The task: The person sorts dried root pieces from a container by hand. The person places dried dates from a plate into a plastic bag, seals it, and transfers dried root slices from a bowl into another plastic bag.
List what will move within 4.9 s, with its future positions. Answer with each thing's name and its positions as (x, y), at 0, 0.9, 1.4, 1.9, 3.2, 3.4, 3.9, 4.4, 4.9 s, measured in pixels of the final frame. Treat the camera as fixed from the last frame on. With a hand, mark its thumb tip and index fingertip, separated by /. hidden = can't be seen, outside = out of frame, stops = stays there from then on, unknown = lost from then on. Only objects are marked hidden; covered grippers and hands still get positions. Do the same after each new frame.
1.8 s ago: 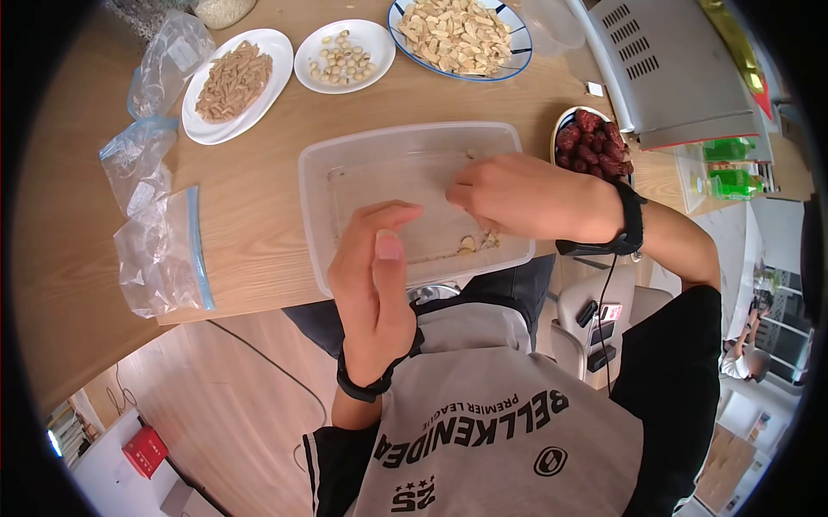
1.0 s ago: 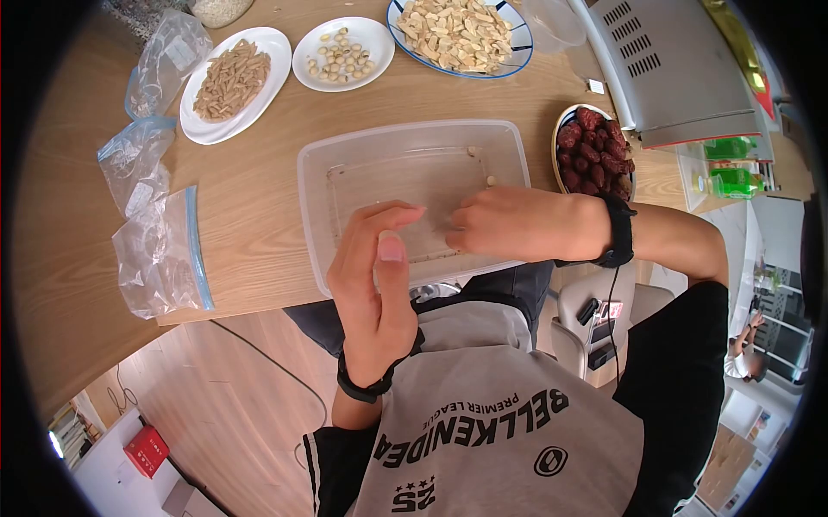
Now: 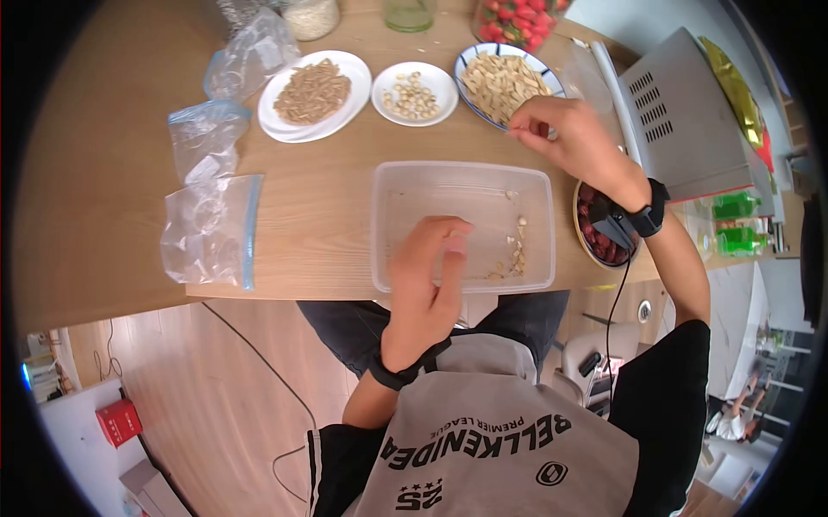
small dried root slice: hidden hidden hidden hidden hidden (510, 225) (540, 130) (528, 104) hidden
left hand: (449, 241)/(466, 229) (463, 246)/(469, 234) (459, 243)/(466, 230) (456, 245)/(469, 233) (460, 253)/(468, 231) (461, 253)/(468, 233) (464, 249)/(467, 234) stops
right hand: (520, 135)/(520, 127) (540, 170)/(530, 160) (522, 227)/(521, 222) (455, 116)/(456, 110) (511, 273)/(507, 265) (523, 228)/(516, 219) (551, 131)/(544, 122) (531, 105)/(530, 98) (468, 97)/(473, 90)

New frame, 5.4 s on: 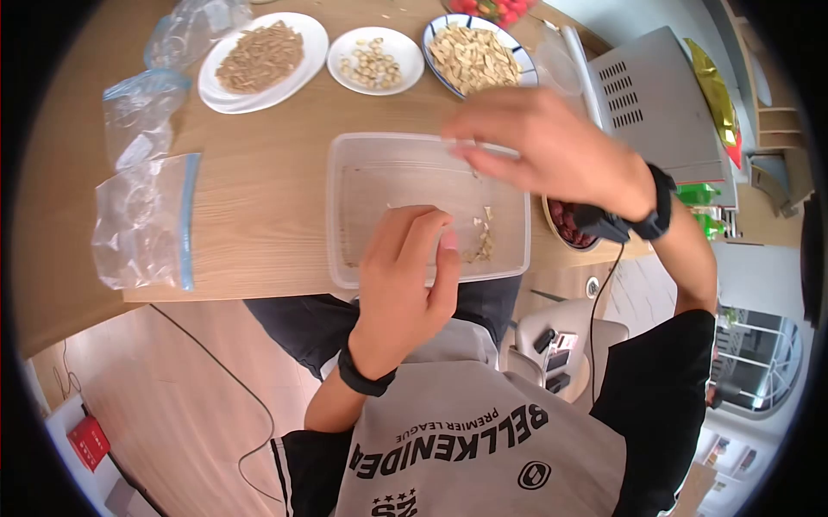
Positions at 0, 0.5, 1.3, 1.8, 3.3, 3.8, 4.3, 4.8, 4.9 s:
right hand: (470, 152)/(460, 135) (503, 249)/(500, 246) (497, 207)/(497, 201) (493, 197)/(483, 197) (494, 240)/(490, 232) (494, 220)/(493, 212) (392, 75)/(391, 64) (449, 153)/(440, 141) (479, 191)/(473, 182)

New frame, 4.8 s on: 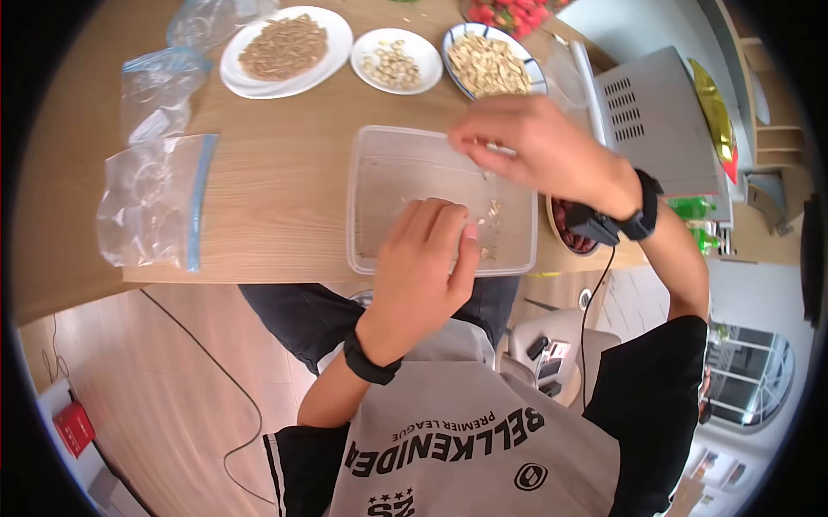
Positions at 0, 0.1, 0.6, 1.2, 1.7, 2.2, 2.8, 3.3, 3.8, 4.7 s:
right hand: (472, 149)/(465, 138) (495, 188)/(490, 179) (503, 207)/(489, 198) (499, 199)/(489, 190) (548, 108)/(540, 89) (511, 200)/(509, 198) (501, 197)/(497, 192) (494, 246)/(487, 238) (496, 253)/(495, 250) (506, 78)/(496, 64)

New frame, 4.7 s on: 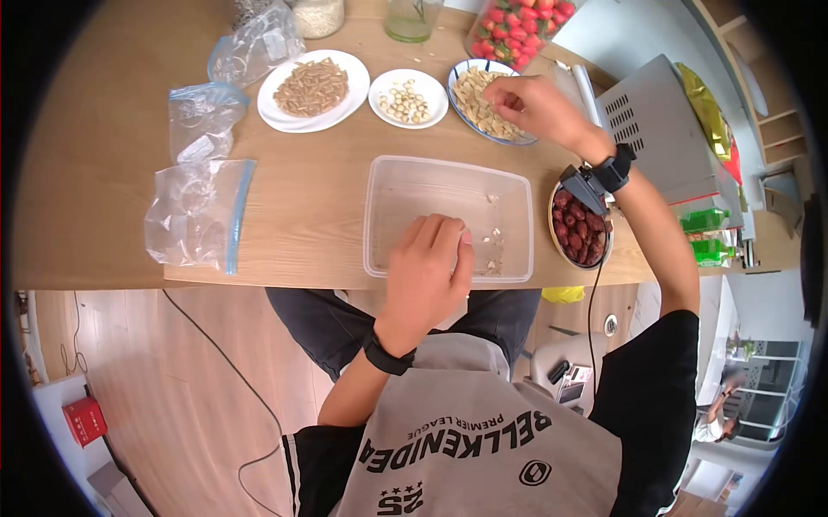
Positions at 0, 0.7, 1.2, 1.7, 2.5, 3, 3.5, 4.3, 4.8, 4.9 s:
clear rectangular plastic container: (448, 217) (448, 217) (448, 217) (456, 217) (439, 200) (439, 195) (440, 196) stops
left hand: (464, 238)/(461, 236) (462, 242)/(462, 233) (416, 266)/(419, 237) (390, 255)/(376, 228) (367, 248)/(359, 222) (371, 245)/(364, 219) (375, 251)/(360, 220) (398, 259)/(365, 227) (405, 262)/(366, 229) (405, 262)/(366, 229)
right hand: (497, 108)/(487, 97) (463, 145)/(454, 124) (537, 284)/(540, 266) (528, 269)/(528, 240) (520, 252)/(516, 222) (519, 242)/(517, 214) (521, 247)/(519, 218) stops

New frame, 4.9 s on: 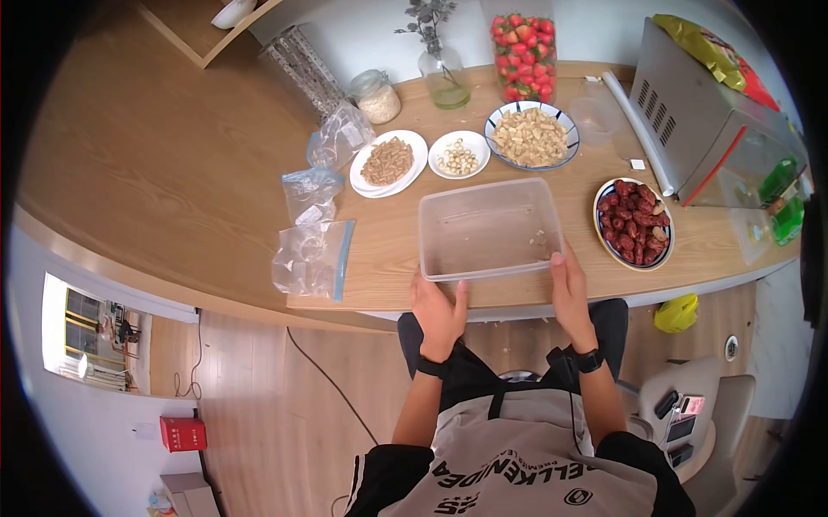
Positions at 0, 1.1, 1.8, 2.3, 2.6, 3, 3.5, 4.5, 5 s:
left hand: (463, 282)/(429, 258) (461, 280)/(429, 255) (460, 280)/(427, 259) (451, 279)/(424, 259) (452, 278)/(425, 259) (453, 280)/(425, 260) (447, 281)/(423, 260) (447, 282)/(423, 261) (395, 283)/(376, 262)
right hand: (557, 254)/(554, 229) (555, 255)/(554, 230) (548, 258)/(549, 231) (541, 263)/(547, 233) stops

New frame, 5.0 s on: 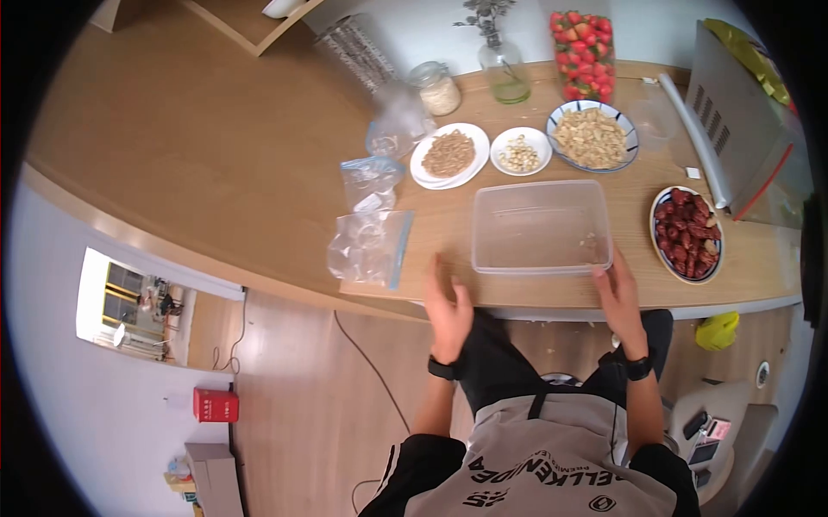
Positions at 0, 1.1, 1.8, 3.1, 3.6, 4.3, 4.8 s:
clear rectangular plastic container: (541, 227) (417, 222) (397, 226) stops
clear zip bag with blue seal: (369, 248) (294, 230) (559, 247) (556, 263) (571, 242) (562, 238) (565, 244)
pale tan dried chunk: (710, 246) (710, 246) (710, 246) (710, 246) (710, 246) (709, 245) (629, 255)
left hand: (454, 276)/(436, 254) (292, 256)/(292, 259) (584, 286)/(576, 282) (558, 305)/(554, 230) (565, 286)/(545, 224) (562, 283)/(532, 235) (559, 288)/(535, 238)
right hand: (596, 268)/(603, 238) (475, 276)/(486, 243) (591, 261)/(585, 258) (566, 296)/(575, 238) (637, 278)/(640, 252) (708, 247)/(714, 248) (632, 264)/(636, 253)

